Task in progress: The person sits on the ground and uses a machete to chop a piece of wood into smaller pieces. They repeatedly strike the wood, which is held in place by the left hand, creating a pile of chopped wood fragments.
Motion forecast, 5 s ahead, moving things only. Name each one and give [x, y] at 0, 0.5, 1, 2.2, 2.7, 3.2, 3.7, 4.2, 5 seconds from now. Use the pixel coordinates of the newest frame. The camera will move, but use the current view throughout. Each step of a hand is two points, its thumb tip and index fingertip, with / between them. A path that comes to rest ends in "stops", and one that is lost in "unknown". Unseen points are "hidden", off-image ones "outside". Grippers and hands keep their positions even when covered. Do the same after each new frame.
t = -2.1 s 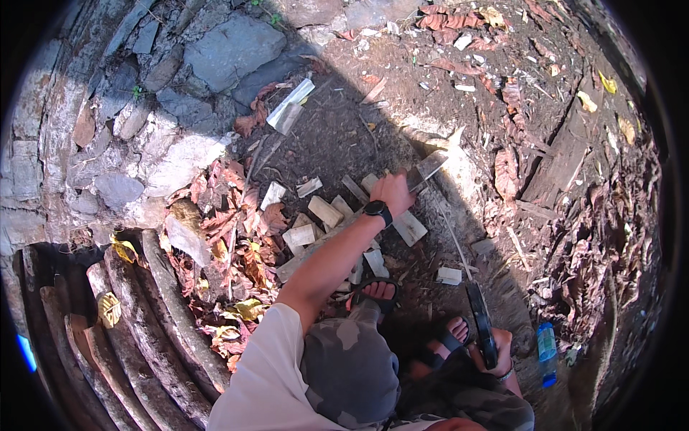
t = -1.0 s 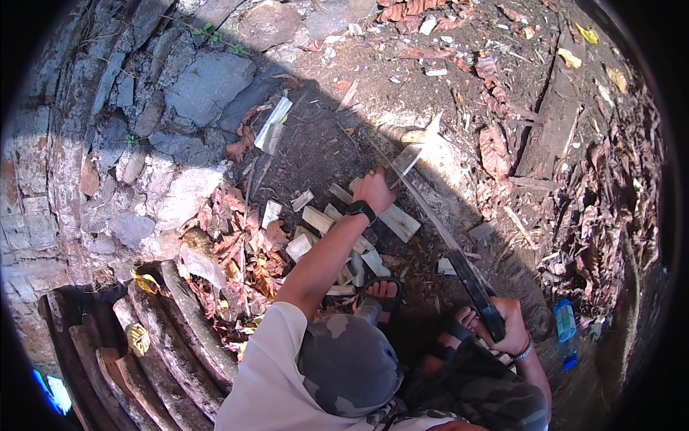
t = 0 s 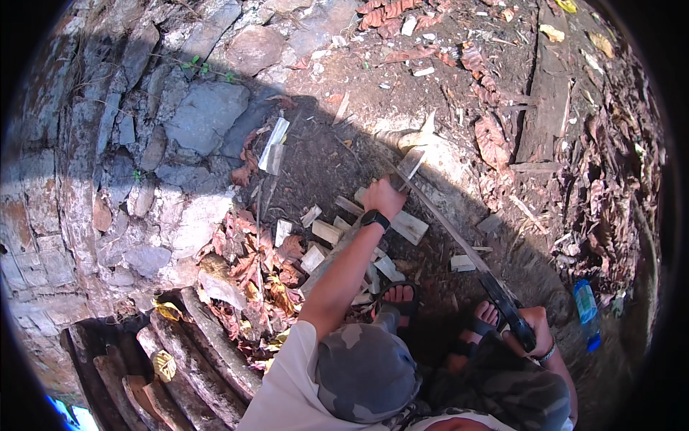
hand saw with black handle: [465, 250] [466, 258] [437, 225] [447, 237] [445, 234] [454, 239] [441, 227] [462, 251] [449, 239]
left hand: [405, 190]/[390, 181] [400, 192]/[387, 185] [393, 185]/[377, 180] [394, 187]/[377, 184] [392, 187]/[379, 183] [396, 190]/[385, 185] [401, 193]/[389, 188] [403, 193]/[391, 187] [412, 205]/[400, 193]
right hand: [505, 334]/[509, 328] [501, 343]/[510, 340] [479, 309]/[488, 307] [480, 314]/[485, 310] [484, 313]/[489, 308] [490, 318]/[495, 313] [478, 305]/[487, 300] [498, 346]/[507, 335] [483, 325]/[492, 322]

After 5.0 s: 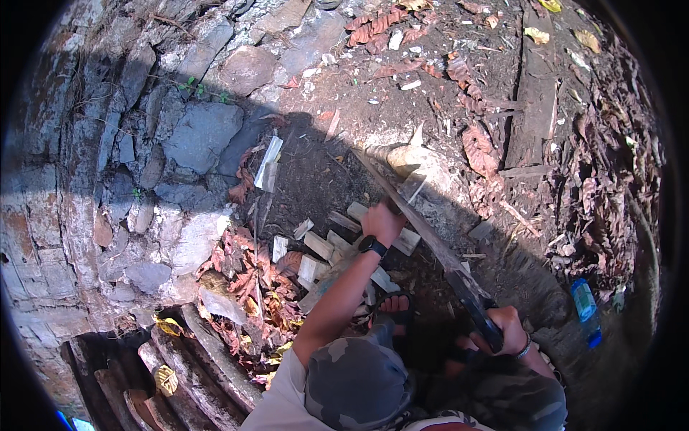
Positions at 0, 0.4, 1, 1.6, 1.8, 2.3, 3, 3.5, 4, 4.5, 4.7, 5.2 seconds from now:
hand saw with black handle: [438, 248] [428, 250] [531, 217] [521, 215] [523, 218] [519, 214] [522, 221] stops
long pale wooden stick: [364, 242] [344, 222] [363, 226] [366, 232] [369, 237] [359, 226] [409, 185] [399, 242] [385, 282] [329, 265] [324, 258] [356, 246]
short pale wood block: hidden hidden hidden hidden hidden hidden hidden hidden [478, 232] [455, 266] [399, 260] [393, 261]
left hand: [403, 216]/[390, 205] [376, 202]/[370, 195] [394, 195]/[386, 190] [394, 206]/[379, 201] [396, 210]/[382, 206] [383, 208]/[377, 208] [456, 162]/[447, 160] [444, 244]/[436, 228] [429, 264]/[428, 258] [358, 221]/[355, 220] [347, 216]/[344, 216] [394, 209]/[385, 203]
right hand: [477, 330]/[486, 326] [487, 347]/[498, 342] [520, 293]/[525, 297] [506, 310]/[509, 292] [507, 314]/[509, 295] [500, 307]/[508, 284] [474, 255]/[510, 194] [491, 224]/[496, 201] [462, 247]/[482, 227] [445, 270]/[449, 257] [419, 274]/[432, 253] [454, 284]/[457, 262]

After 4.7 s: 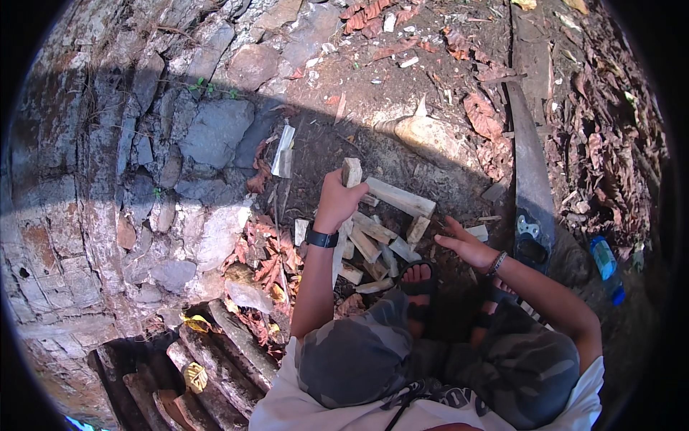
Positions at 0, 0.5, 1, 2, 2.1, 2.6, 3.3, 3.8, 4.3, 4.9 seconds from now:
hand saw with black handle: [533, 181] [533, 181] [533, 181] [533, 181] [533, 181] [533, 182] [539, 182] [561, 156] [541, 137] [517, 167]
long pale wooden stick: [343, 228] [374, 217] [385, 200] [384, 199] [385, 199] [386, 196] [396, 190] [395, 193] [394, 192] [420, 161]
left hand: [362, 186]/[359, 186] [407, 177]/[397, 174] [402, 186]/[367, 156] [394, 218]/[371, 196] [393, 217]/[372, 196] [393, 213]/[376, 190] [408, 195]/[389, 181] [414, 194]/[394, 183] [410, 191]/[391, 185] [436, 165]/[417, 152]
right hand: [437, 238]/[449, 220] [473, 248]/[475, 228] [480, 252]/[483, 229] [474, 261]/[480, 237] [487, 258]/[492, 238] [518, 276]/[529, 261] [537, 279]/[547, 253] [582, 237]/[588, 218] [601, 240]/[605, 238] [580, 273]/[585, 271]

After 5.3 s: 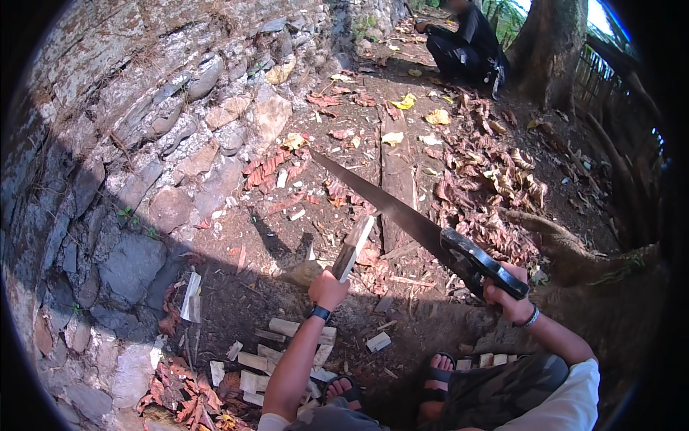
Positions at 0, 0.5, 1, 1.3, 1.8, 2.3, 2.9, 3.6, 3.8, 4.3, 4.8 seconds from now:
hand saw with black handle: [422, 231] [384, 283] [392, 278] [427, 232] [415, 260] [385, 296] [381, 306] [398, 299] [397, 304] [383, 311] [380, 314]
long pale wooden stick: [332, 284] [299, 325] [321, 294] [349, 265] [306, 312] [299, 326] [299, 325] [290, 336] stops
left hand: [348, 283]/[331, 279] [310, 324]/[293, 319] [334, 292]/[317, 286] [363, 258]/[349, 248] [323, 305]/[306, 298] [312, 324]/[295, 320] [315, 319]/[294, 314] [312, 320]/[296, 318] [307, 321]/[292, 318] stops
right hand: [489, 293]/[487, 287] [457, 324]/[462, 318] [465, 319]/[469, 315] [489, 298]/[494, 295] [481, 311]/[485, 305] [463, 333]/[467, 325] [453, 336]/[458, 330] [464, 328]/[471, 320] [461, 332]/[469, 325] [450, 341]/[453, 333] [448, 346]/[453, 339]

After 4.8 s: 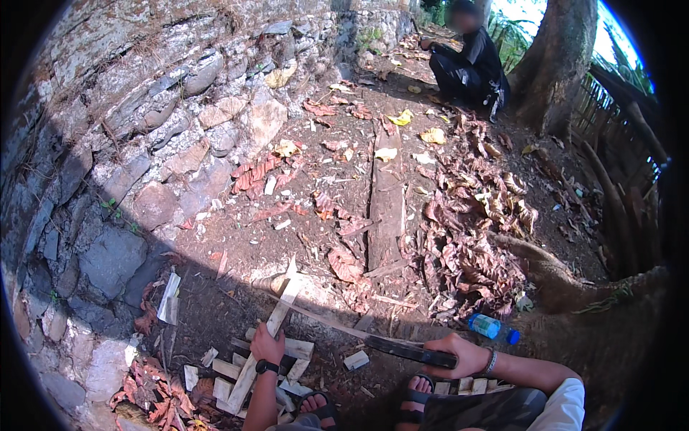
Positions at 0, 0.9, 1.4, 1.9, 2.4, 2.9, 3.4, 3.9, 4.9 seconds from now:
hand saw with black handle: [357, 335] [357, 336] [356, 338] [357, 338] [357, 337] [356, 337] [358, 340] [364, 337] [336, 336]
right hand: [426, 372]/[431, 365] [424, 375]/[428, 367] [424, 376]/[430, 366] [423, 378]/[430, 369] [423, 377]/[432, 368] [424, 378]/[430, 369] [426, 379]/[433, 370] [431, 377]/[437, 366] [391, 373]/[401, 368]

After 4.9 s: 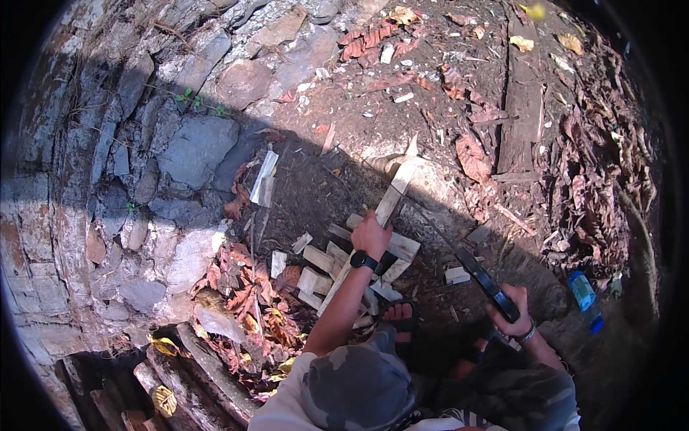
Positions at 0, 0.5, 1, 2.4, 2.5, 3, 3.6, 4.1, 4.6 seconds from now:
hand saw with black handle: [450, 246] [435, 246] [439, 248] [453, 258] [461, 263] [442, 248] [419, 230] stops
long pale wooden stick: [369, 234] [366, 237] [364, 239] [363, 248] [366, 244] [365, 246] [364, 240] [366, 235] [367, 234]
right hand: [490, 310]/[502, 309] [484, 309]/[493, 306] [490, 311]/[499, 307] [499, 321]/[507, 317] [499, 320]/[507, 316] [489, 307]/[498, 304] [470, 293]/[480, 289] [472, 295]/[481, 292] [471, 293]/[482, 286]

